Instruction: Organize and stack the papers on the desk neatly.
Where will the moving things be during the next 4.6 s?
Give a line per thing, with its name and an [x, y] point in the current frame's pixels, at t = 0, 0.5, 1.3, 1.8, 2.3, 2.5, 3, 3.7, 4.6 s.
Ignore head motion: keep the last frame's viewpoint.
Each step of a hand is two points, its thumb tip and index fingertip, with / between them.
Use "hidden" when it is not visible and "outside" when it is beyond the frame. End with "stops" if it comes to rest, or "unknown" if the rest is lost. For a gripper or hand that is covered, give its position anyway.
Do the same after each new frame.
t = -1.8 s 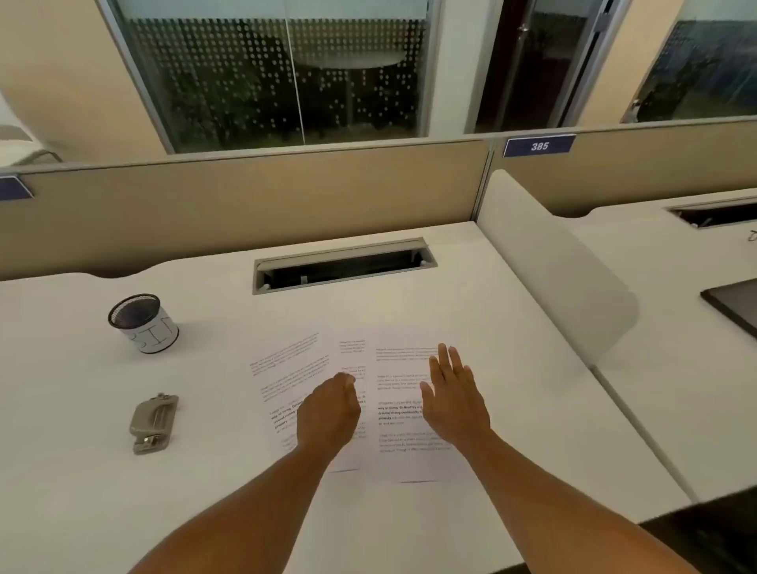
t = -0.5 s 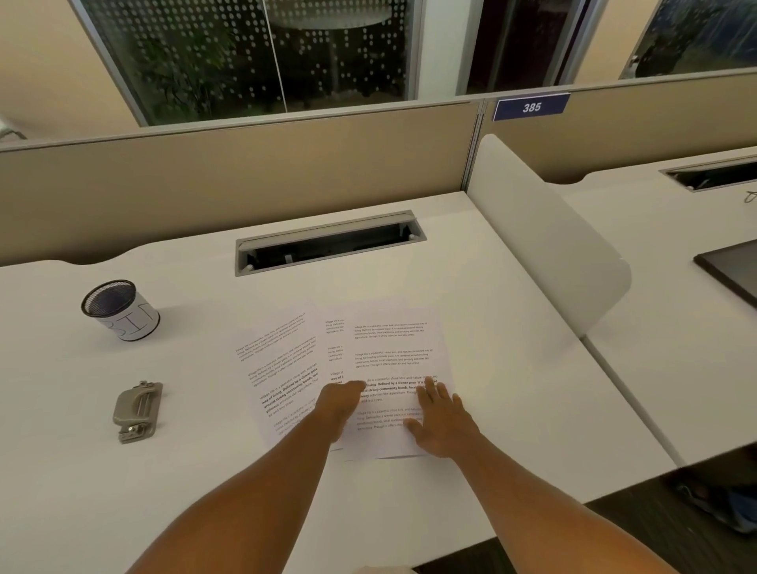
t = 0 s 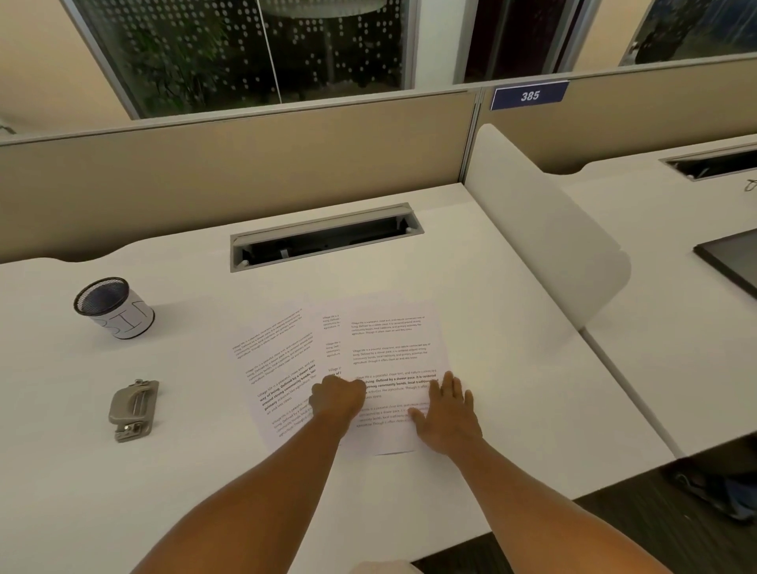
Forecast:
stack of printed papers: [378, 373] [381, 370] [375, 363] [373, 350] [371, 352] [372, 355] [367, 363] [366, 362] [351, 326]
left hand: [353, 390]/[346, 395] [368, 366]/[357, 384] [354, 367]/[357, 359] [343, 365]/[344, 359] [334, 367]/[333, 363] [329, 365]/[326, 359] [344, 365]/[321, 360] [337, 362]/[331, 352] [337, 317]/[333, 307]
right hand: [413, 405]/[436, 375] [401, 405]/[426, 374] [400, 390]/[420, 365] [412, 350]/[432, 344] [428, 346]/[420, 340] [427, 351]/[419, 345] [414, 360]/[417, 348] [413, 359]/[416, 345] [394, 331]/[394, 351]

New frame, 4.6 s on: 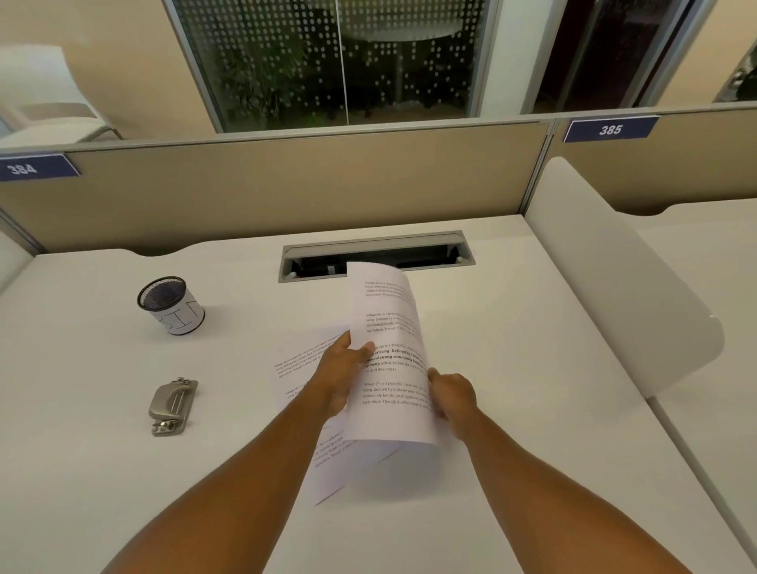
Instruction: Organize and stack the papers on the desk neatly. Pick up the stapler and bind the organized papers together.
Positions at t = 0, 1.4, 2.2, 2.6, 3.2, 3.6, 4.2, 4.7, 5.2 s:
stack of printed papers: [388, 359] [379, 380] [375, 373] [368, 365] [368, 373] [366, 366] [355, 314] [370, 313] [359, 339]
left hand: [375, 348]/[372, 335] [338, 402]/[281, 418] [295, 394]/[299, 393] [317, 379]/[326, 379] [317, 357]/[326, 361] [333, 369]/[331, 358] [320, 336]/[316, 321] [328, 363]/[323, 345] [327, 350]/[323, 330]
right hand: [433, 369]/[430, 390] [440, 381]/[431, 374] [437, 381]/[431, 374] [420, 374]/[420, 365] [412, 368]/[411, 362] [404, 363]/[410, 355] [397, 330]/[408, 328] [411, 326]/[421, 323] [400, 338]/[411, 324]

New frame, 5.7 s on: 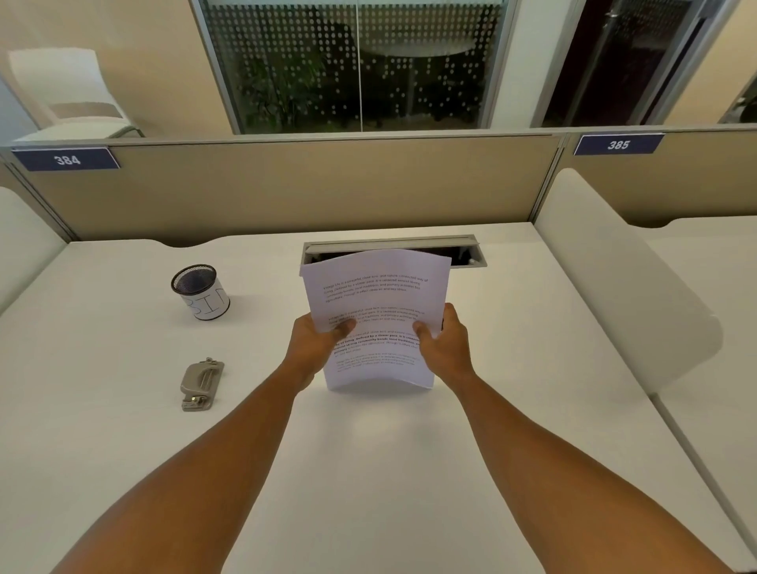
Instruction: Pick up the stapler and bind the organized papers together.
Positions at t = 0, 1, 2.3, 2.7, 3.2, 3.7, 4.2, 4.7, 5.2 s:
stack of printed papers: [378, 322] [374, 320] [402, 286] [389, 287] [372, 306] [375, 322] [379, 340] [377, 330] [390, 315]
left hand: [354, 324]/[348, 308] [344, 335]/[342, 322] [337, 325]/[334, 315] [333, 323]/[329, 311] [309, 315]/[308, 308] [317, 333]/[317, 325] [319, 344]/[317, 332] [313, 330]/[311, 320] [304, 316]/[292, 311]
right hand: [416, 322]/[426, 309] [417, 331]/[422, 316] [425, 325]/[431, 310] [421, 328]/[430, 312] [447, 329]/[458, 322] [441, 349]/[444, 342] [443, 351]/[448, 337] [444, 337]/[446, 327] [451, 336]/[453, 327]

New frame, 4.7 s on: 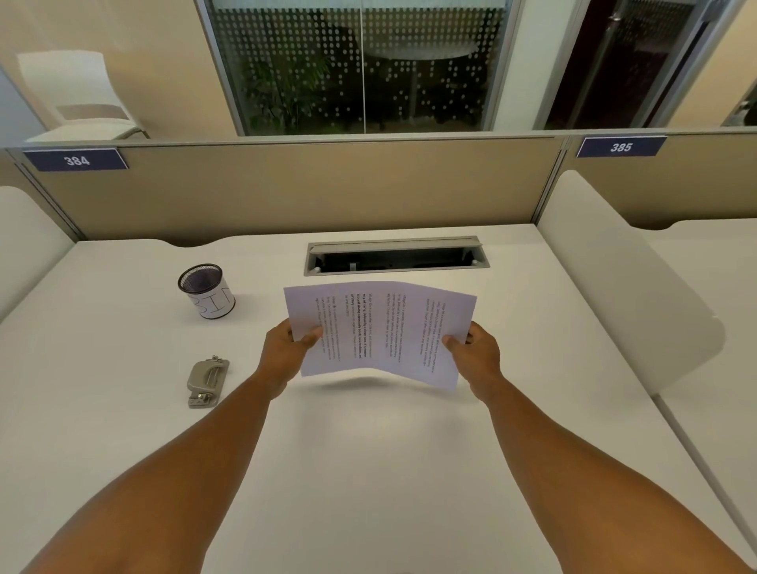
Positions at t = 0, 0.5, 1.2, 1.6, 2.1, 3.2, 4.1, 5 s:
stack of printed papers: [381, 329] [395, 314] [388, 275] [374, 269] [378, 286] [383, 319] [409, 298] [401, 287]
left hand: [318, 328]/[316, 318] [310, 314]/[297, 309] [345, 301]/[344, 297] [344, 293]/[345, 286] [340, 294]/[344, 287] [347, 319]/[348, 313] [342, 327]/[340, 325] [335, 314]/[338, 307]
right hand: [447, 337]/[450, 327] [454, 336]/[457, 326] [430, 334]/[438, 315] [422, 336]/[430, 316] [429, 336]/[435, 329] [428, 337]/[430, 326] [443, 327]/[446, 317] [433, 335]/[443, 316]

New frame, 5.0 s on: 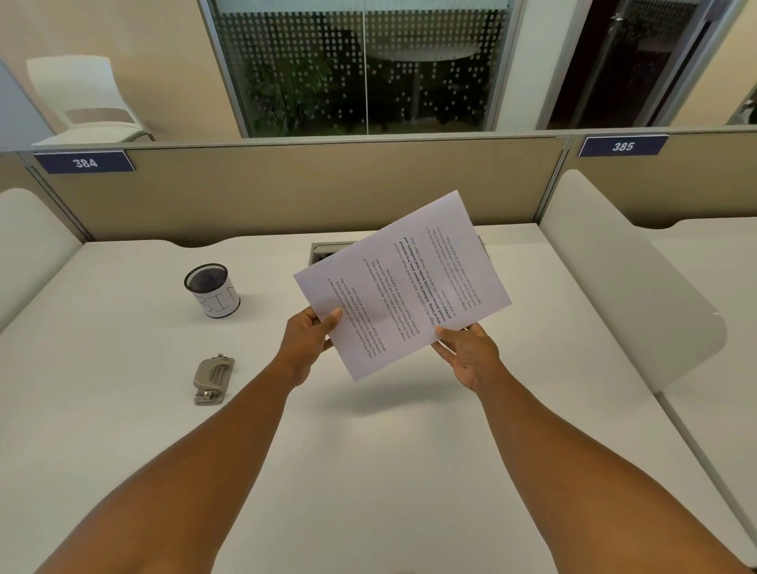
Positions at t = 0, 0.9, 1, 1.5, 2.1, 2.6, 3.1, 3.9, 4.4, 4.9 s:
stack of printed papers: [403, 285] [393, 321] [394, 327] [390, 336] [395, 328] [394, 332] [392, 326] [402, 283] [393, 301] [404, 320]
left hand: [339, 312]/[341, 305] [323, 318]/[327, 312] [325, 321]/[328, 314] [330, 339]/[330, 329] [325, 326]/[331, 318] [328, 337]/[332, 328] [325, 317]/[326, 315] [360, 303]/[357, 297] [356, 296]/[359, 291] [367, 305]/[369, 302]
right hand: [436, 332]/[446, 314] [458, 350]/[460, 336] [460, 351]/[462, 337] [457, 350]/[459, 341] [462, 337]/[467, 331] [460, 339]/[465, 334] [460, 329]/[463, 325] [447, 337]/[451, 321] [445, 345]/[451, 337] [443, 338]/[449, 336]

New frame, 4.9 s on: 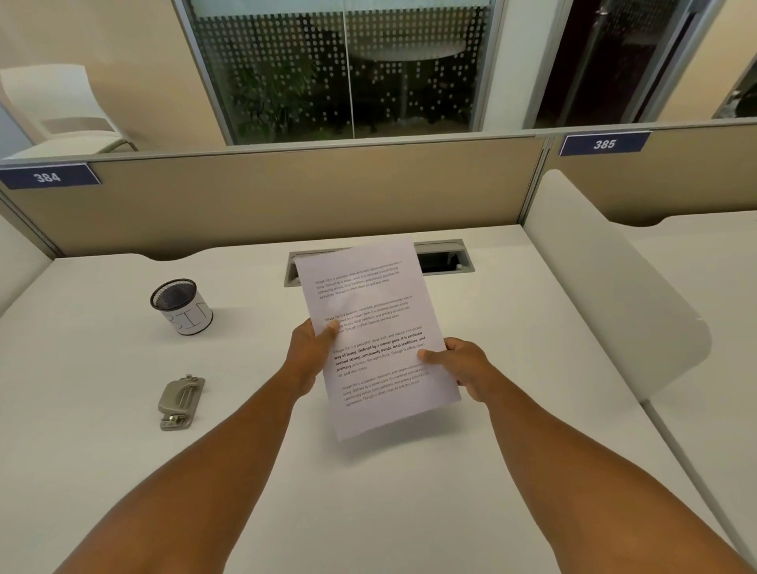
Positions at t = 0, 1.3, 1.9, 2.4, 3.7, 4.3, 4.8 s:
stack of printed papers: [376, 335] [362, 356] [333, 365] [332, 364] [380, 358] [392, 368] [398, 377]
metal hole punch (stapler): [181, 402] [187, 389] [182, 400] [183, 397] [306, 363] [332, 370] [339, 372]
left hand: [336, 321]/[340, 317] [194, 380]/[179, 385] [160, 395]/[173, 414] [173, 383]/[170, 407] [299, 354]/[299, 359] [324, 364]/[323, 370] [331, 366]/[331, 372]
right hand: [418, 353]/[424, 350] [395, 351]/[392, 344] [366, 357]/[364, 351] [365, 357]/[363, 350] [416, 353]/[412, 348] [425, 363]/[423, 358] [432, 372]/[429, 366]

